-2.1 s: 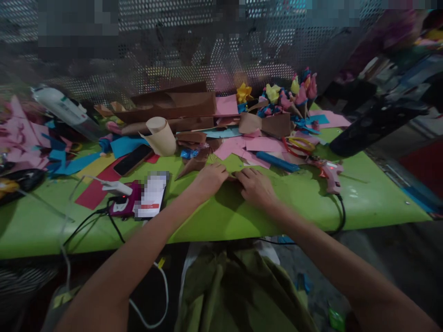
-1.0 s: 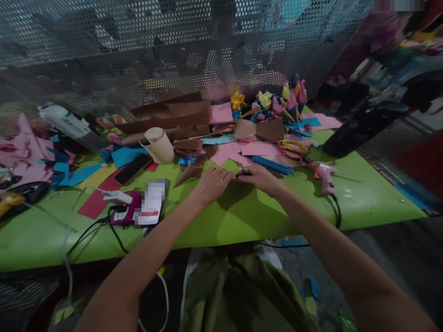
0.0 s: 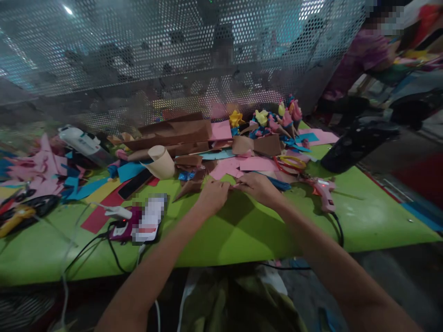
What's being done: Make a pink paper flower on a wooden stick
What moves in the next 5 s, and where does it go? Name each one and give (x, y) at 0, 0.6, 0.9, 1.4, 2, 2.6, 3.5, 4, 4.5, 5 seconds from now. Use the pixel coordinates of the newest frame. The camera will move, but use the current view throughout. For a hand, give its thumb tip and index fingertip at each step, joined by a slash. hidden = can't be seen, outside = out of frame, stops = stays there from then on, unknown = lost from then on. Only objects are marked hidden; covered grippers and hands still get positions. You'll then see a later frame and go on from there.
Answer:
pink paper petal piece: (233, 186) (232, 188) (233, 191) (233, 189) (233, 188) (233, 186) (233, 185) (230, 183) (228, 178) (235, 185)
wooden stick: (238, 184) (241, 182) (243, 182) (242, 179) (242, 177) (241, 175) (239, 174) (252, 168) (247, 169) (226, 166)
left hand: (227, 189)/(227, 190) (235, 190)/(231, 195) (239, 193)/(236, 201) (239, 189)/(238, 196) (239, 189)/(240, 193) unknown
right hand: (234, 186)/(238, 190) (240, 186)/(235, 180) (238, 184)/(238, 186) (234, 188)/(236, 185) (235, 181)/(237, 185) (237, 182)/(236, 183) (238, 175)/(234, 182) (259, 164)/(253, 167) (251, 168)/(254, 155) (240, 174)/(242, 174)

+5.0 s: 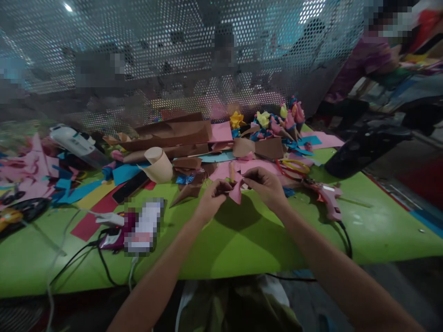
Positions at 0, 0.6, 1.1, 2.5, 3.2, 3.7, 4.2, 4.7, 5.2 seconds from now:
pink paper petal piece: (236, 190) (232, 190) (230, 189) (231, 188) (229, 186) stops
left hand: (230, 194)/(229, 190) (233, 188)/(232, 184) (231, 187)/(230, 186) (227, 184)/(226, 183) (227, 183)/(225, 182) (223, 181)/(221, 183) stops
right hand: (242, 180)/(244, 179) (235, 188)/(235, 189) (232, 192)/(235, 194) (232, 191)/(236, 195) (231, 191)/(234, 194) (233, 190)/(232, 189) (233, 190)/(238, 189) (231, 192)/(235, 194) (233, 188)/(234, 189)

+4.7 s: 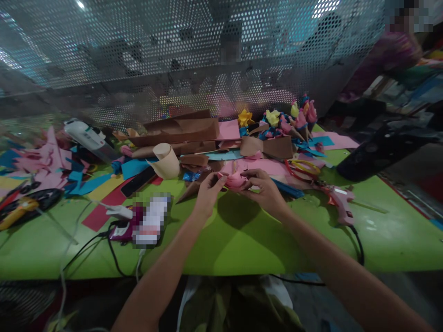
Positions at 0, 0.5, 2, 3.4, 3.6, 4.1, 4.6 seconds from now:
pink paper petal piece: (235, 182) (235, 183) (235, 185) (226, 179) (228, 180) (239, 198) (226, 208)
left hand: (228, 177)/(227, 178) (230, 178)/(228, 179) (230, 179)/(227, 182) (220, 174)/(218, 173) (222, 174)/(219, 174) (236, 189)/(232, 190) (196, 187)/(188, 181)
right hand: (238, 190)/(241, 192) (240, 186)/(241, 187) (242, 186)/(245, 188) (238, 190)/(234, 167) (232, 198)/(230, 169) (263, 168)/(259, 161) (261, 171)/(259, 164)

